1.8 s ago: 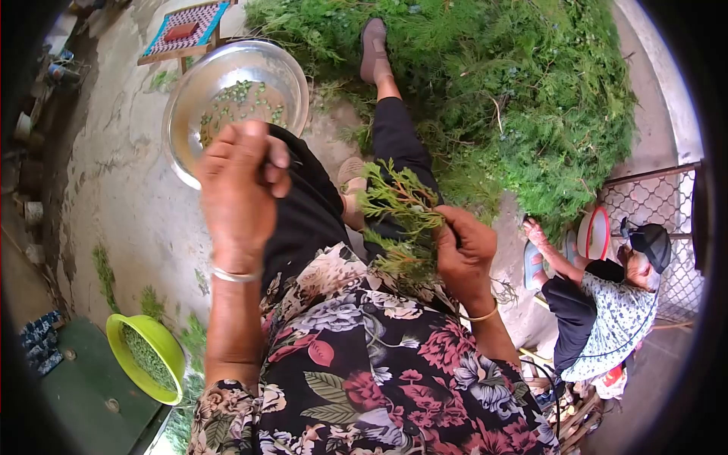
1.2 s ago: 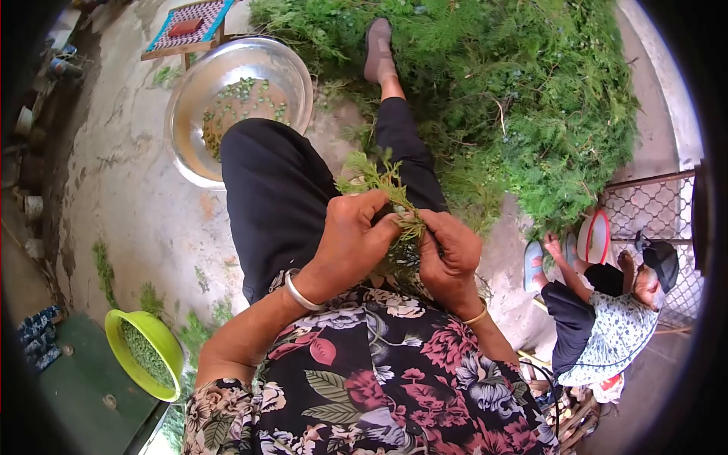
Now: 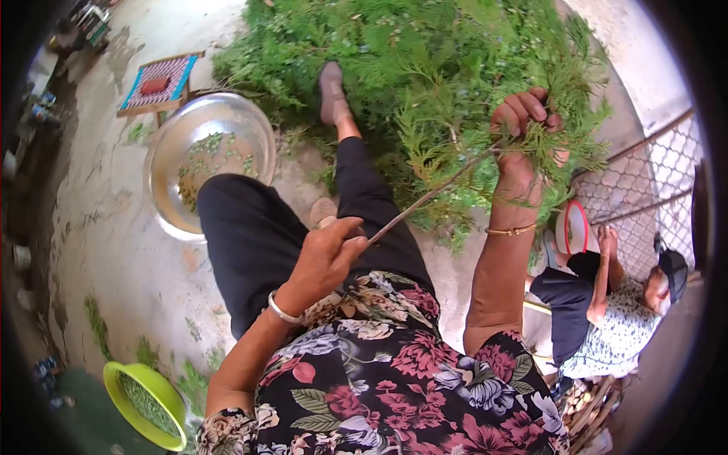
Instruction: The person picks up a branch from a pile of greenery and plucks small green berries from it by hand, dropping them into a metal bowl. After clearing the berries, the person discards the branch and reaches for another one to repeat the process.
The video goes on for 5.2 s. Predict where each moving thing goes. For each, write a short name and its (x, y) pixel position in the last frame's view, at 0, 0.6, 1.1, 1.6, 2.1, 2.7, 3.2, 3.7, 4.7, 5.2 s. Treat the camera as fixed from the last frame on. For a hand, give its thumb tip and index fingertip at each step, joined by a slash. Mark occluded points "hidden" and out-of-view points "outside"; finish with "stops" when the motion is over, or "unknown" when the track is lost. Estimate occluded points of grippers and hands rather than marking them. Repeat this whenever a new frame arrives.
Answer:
cypress branch with green berries: hidden hidden hidden hidden hidden (464, 140) (435, 175) (363, 204) (412, 216) (407, 211)
left hand: (357, 238)/(355, 221) (131, 308)/(130, 300) (188, 414)/(181, 417) (218, 172)/(207, 163) (292, 139)/(291, 132) (286, 149)/(285, 144) (372, 186)/(377, 184) (352, 214)/(356, 195) (359, 235)/(362, 231) (351, 218)/(378, 236)
right hand: (560, 115)/(544, 94) (352, 160)/(346, 163) (405, 190)/(400, 193) (425, 140)/(420, 146) (418, 96)/(414, 98) (466, 162)/(458, 166) (422, 237)/(413, 239) (382, 262)/(378, 243) (398, 210)/(395, 220) (404, 199)/(408, 206)

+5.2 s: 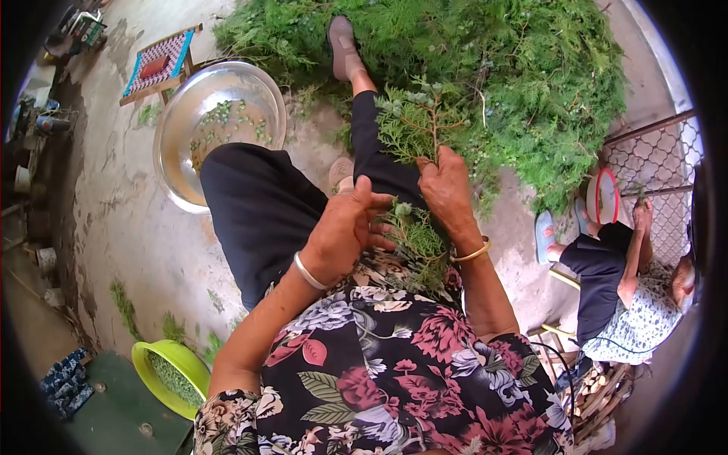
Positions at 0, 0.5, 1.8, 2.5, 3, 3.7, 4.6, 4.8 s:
cypress branch with green berries: (428, 171) (422, 176) (406, 184) (393, 186) (377, 200) (389, 188) (356, 180) (364, 175)
left hand: (360, 181)/(394, 201) (405, 263)/(403, 237) (186, 133)/(173, 118) (355, 203)/(343, 180) (244, 160)/(247, 155) (155, 137)/(142, 132) (320, 179)/(318, 179) (327, 183)/(330, 178)
right hand: (424, 158)/(430, 165) (424, 177)/(430, 178) (413, 223)/(420, 218) (403, 236)/(403, 225) (405, 248)/(407, 236) (399, 230)/(399, 215) (379, 231)/(368, 223) (389, 232)/(378, 220)

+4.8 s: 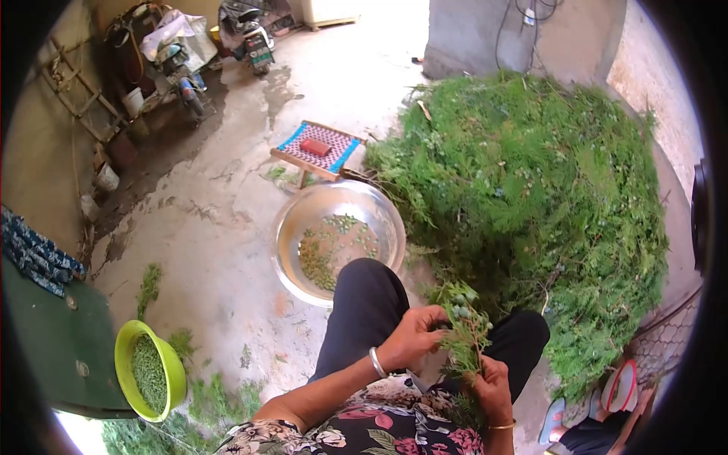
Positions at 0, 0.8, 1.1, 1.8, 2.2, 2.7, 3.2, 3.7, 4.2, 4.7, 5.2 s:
cypress branch with green berries: (466, 336) (510, 322) (494, 320) (497, 335) (499, 333) (497, 333) (514, 325) (483, 331) (477, 339) (462, 353) (479, 348)
left hand: (448, 332)/(450, 330) (434, 297)/(439, 291) (458, 323)/(462, 319) (456, 314)/(455, 320) (467, 339)/(472, 342) (480, 366)/(462, 373) (392, 245)/(388, 232) (466, 318)/(471, 293) (480, 344)/(473, 325) (450, 305)/(449, 302) (354, 221)/(345, 210)
right hand: (467, 374)/(461, 365) (499, 340)/(498, 338) (478, 331)/(479, 320) (481, 343)/(484, 335) (488, 338)/(488, 338) (484, 339)/(485, 337) (497, 349)/(502, 336) (478, 372)/(482, 364) (475, 378)/(476, 367) (473, 389)/(472, 379) (480, 388)/(481, 374)

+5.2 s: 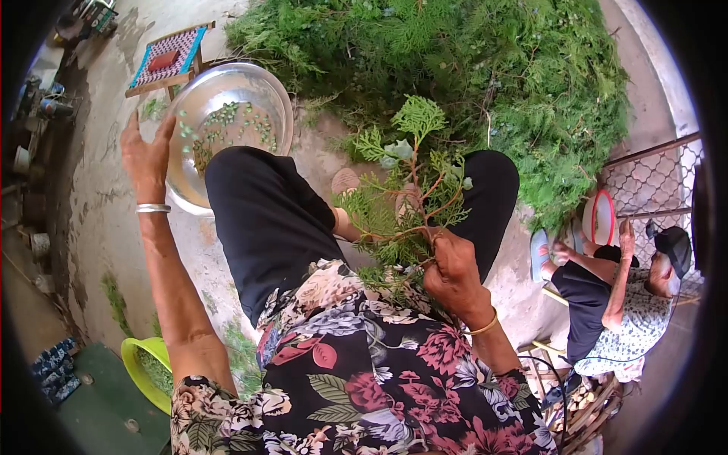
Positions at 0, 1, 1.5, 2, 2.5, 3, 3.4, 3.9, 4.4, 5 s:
cypress branch with green berries: (409, 205) (381, 219) (387, 228) (385, 223) (380, 243) (422, 227) (394, 224) (388, 237) (391, 231) (393, 237)
left hand: (175, 113)/(167, 107) (386, 236)/(387, 225) (288, 184)/(287, 167) (328, 188)/(333, 169) (348, 201)/(346, 180) (226, 156)/(219, 131) (281, 152)/(275, 127) (338, 191)/(341, 178) (323, 174)/(322, 170) (272, 134)/(283, 137)
right hand: (432, 260)/(425, 242) (401, 257)/(400, 244) (421, 265)/(421, 256) (426, 268)/(422, 251) (421, 275)/(415, 261) (448, 272)/(443, 257) (428, 273)/(418, 244) (427, 273)/(415, 250) (426, 272)/(414, 248) (433, 267)/(428, 250)

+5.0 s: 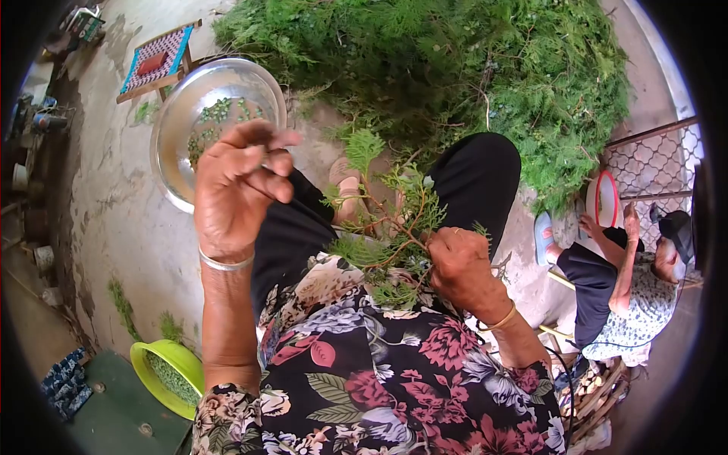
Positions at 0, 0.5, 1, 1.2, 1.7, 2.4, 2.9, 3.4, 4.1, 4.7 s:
cypress branch with green berries: (391, 227) (386, 245) (387, 237) (386, 239) (387, 248) (383, 259) (380, 260) (398, 242) (381, 250) (399, 234)
left hand: (254, 129)/(266, 131) (367, 209)/(361, 194) (291, 133)/(301, 123) (329, 156)/(336, 152) (380, 211)/(367, 216) (395, 194)/(384, 203) (387, 222)/(384, 213) (245, 117)/(250, 102) (353, 177)/(364, 155) (279, 107)/(288, 117)
right hand: (435, 257)/(428, 240) (428, 257)/(426, 247) (432, 259)/(428, 242) (431, 258)/(427, 241) (430, 261)/(428, 249) (424, 261)/(426, 255) (422, 264)/(422, 255) (438, 268)/(431, 248) (426, 260)/(420, 241) (445, 250)/(431, 234)

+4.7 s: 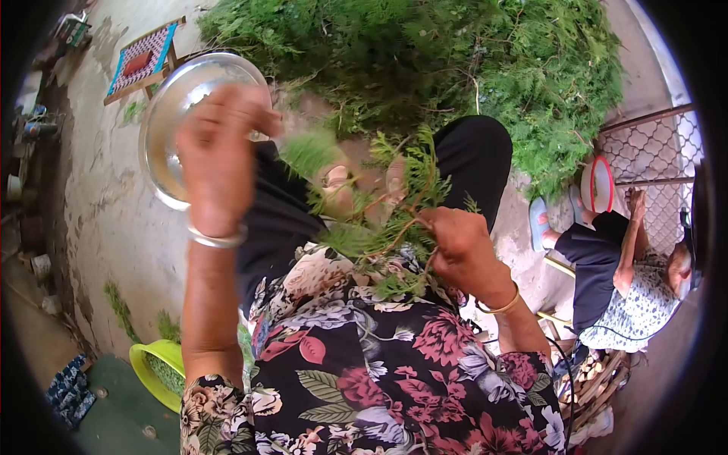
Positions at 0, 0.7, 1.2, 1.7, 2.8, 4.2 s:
cypress branch with green berries: (387, 218) (533, 157) (272, 155) (130, 316) hidden hidden
left hand: (254, 90)/(265, 100) (367, 189)/(366, 168) (258, 176)/(264, 170) (143, 325)/(140, 328) (397, 167)/(390, 163) (319, 107)/(308, 102)
right hand: (436, 234)/(421, 217) (547, 132)/(522, 152) (358, 188)/(350, 193) (512, 126)/(496, 126) (530, 74)/(509, 65) (490, 23)/(475, 27)

